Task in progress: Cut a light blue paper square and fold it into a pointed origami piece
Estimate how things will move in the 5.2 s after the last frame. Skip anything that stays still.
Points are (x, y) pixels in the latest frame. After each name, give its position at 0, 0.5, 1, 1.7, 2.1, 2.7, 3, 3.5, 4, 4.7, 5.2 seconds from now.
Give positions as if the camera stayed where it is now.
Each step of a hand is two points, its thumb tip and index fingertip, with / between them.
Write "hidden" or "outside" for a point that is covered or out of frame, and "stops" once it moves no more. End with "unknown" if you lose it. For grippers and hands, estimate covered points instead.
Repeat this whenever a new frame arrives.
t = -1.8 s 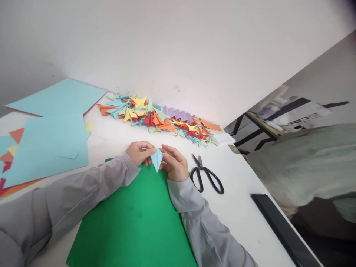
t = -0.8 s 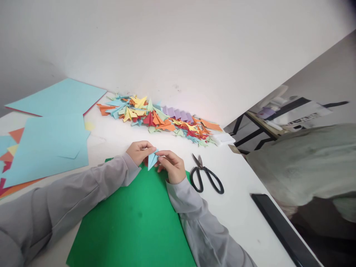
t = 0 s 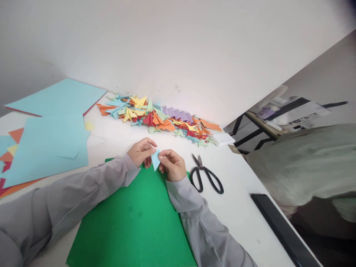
left hand: (159, 150)/(156, 148) (162, 160)/(158, 153) (161, 160)/(158, 156) (160, 168)/(155, 161) (160, 153)/(156, 160) (155, 157)/(156, 158) (154, 157)/(155, 158) (152, 155)/(154, 155) (155, 158)/(157, 160) (159, 154)/(157, 154) (160, 152)/(155, 153)
right hand: (159, 156)/(160, 156) (162, 154)/(163, 153) (162, 155)/(162, 154) (164, 154)/(164, 152) (164, 153)/(165, 152) (160, 153)/(158, 155) (164, 151)/(163, 158) (160, 161)/(158, 160) (166, 160)/(162, 159) (164, 156)/(161, 154) (163, 153)/(160, 154)

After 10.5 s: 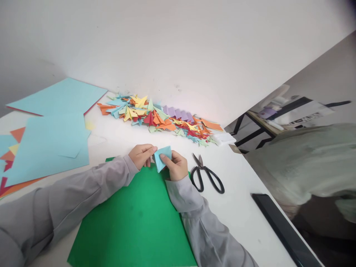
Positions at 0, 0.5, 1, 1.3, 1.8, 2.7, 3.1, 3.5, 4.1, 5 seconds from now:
light blue folded origami piece: (162, 158) (157, 162) (156, 163) (155, 163) (154, 166) (163, 157) (163, 157) (164, 157) (163, 158) (161, 159)
left hand: (158, 148)/(155, 157) (159, 156)/(163, 154) (158, 153)/(162, 153) (158, 149)/(162, 150) (161, 157)/(163, 157) (160, 148)/(158, 156) (161, 148)/(157, 156) (161, 149)/(158, 155) (161, 153)/(159, 155) (158, 156)/(158, 152)
right hand: (161, 154)/(162, 157) (157, 157)/(160, 161) (154, 162)/(160, 166) (154, 162)/(159, 166) (153, 164)/(158, 167) (161, 155)/(162, 156) stops

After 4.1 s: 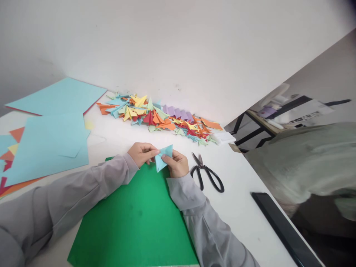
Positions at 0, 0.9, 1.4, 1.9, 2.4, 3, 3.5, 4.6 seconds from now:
light blue folded origami piece: (162, 157) (161, 158) (160, 160) (159, 163) (156, 166) (154, 166) (155, 166) (159, 154)
left hand: (161, 152)/(159, 154) (158, 155)/(157, 151) (159, 155)/(158, 152) (162, 157)/(158, 156) (162, 158)/(158, 156) (162, 149)/(153, 159) (162, 158)/(159, 154) (160, 152)/(157, 150)
right hand: (160, 155)/(161, 154) (160, 155)/(161, 154) (159, 156)/(161, 155) (156, 160)/(158, 160) (155, 164)/(157, 164) (153, 166)/(155, 167) (154, 164)/(157, 164) (168, 152)/(163, 154)

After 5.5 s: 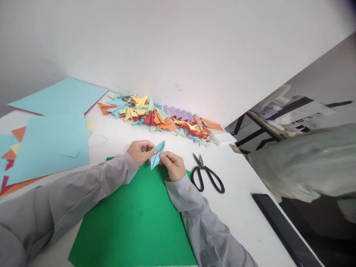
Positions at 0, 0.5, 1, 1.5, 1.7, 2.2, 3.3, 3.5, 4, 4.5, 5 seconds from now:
light blue folded origami piece: (157, 155) (156, 155) (156, 157) (156, 162) (158, 164) stops
left hand: (161, 152)/(156, 151) (162, 155)/(157, 152) (160, 155)/(157, 151) (157, 156)/(160, 154) (156, 157)/(160, 154) (157, 154)/(157, 151) (156, 149)/(155, 149) (157, 148)/(155, 150) (156, 147)/(154, 150) (158, 151)/(158, 150) (156, 143)/(156, 149)

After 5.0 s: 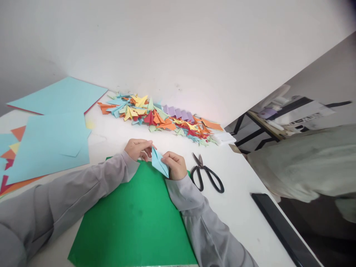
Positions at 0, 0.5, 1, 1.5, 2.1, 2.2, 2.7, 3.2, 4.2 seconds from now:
light blue folded origami piece: (159, 162) (155, 162) (154, 162) (153, 163) (154, 159) (153, 159) (160, 153) (159, 155) (158, 152)
left hand: (156, 143)/(156, 148) (161, 153)/(156, 155) (158, 145)/(158, 151) (158, 144)/(155, 151) (159, 148)/(155, 153) (160, 148)/(156, 152) (164, 157)/(160, 154) (163, 160)/(159, 155) (162, 152)/(158, 153)
right hand: (161, 158)/(163, 162) (158, 157)/(158, 161) (155, 157)/(156, 161) (154, 158)/(156, 161) (154, 158)/(156, 160) (153, 159)/(158, 161) (162, 151)/(164, 158) (155, 157)/(160, 164) (150, 165)/(154, 162)

